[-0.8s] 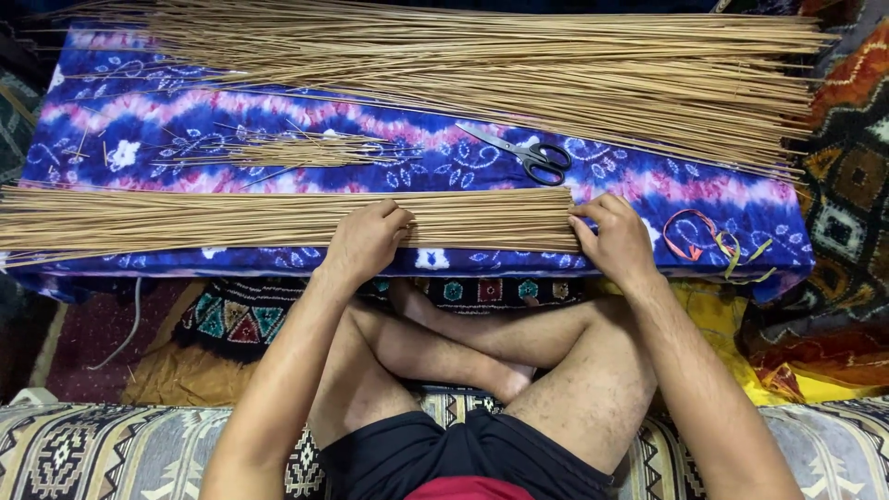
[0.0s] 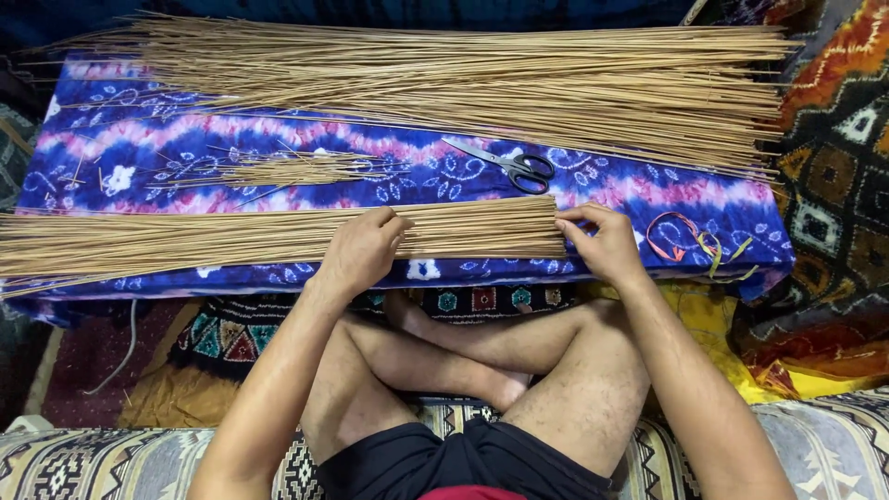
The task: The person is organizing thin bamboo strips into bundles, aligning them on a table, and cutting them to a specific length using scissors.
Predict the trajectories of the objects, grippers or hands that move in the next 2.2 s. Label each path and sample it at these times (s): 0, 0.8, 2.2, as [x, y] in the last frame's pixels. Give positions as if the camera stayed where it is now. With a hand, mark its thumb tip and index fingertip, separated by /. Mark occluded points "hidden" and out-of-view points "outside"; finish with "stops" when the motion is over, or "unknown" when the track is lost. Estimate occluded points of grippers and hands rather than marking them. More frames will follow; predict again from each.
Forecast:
left hand: [401, 237]/[402, 232] [433, 216]/[435, 217] [434, 221]/[435, 224]
right hand: [558, 224]/[555, 215] [577, 200]/[582, 190] [582, 202]/[583, 188]

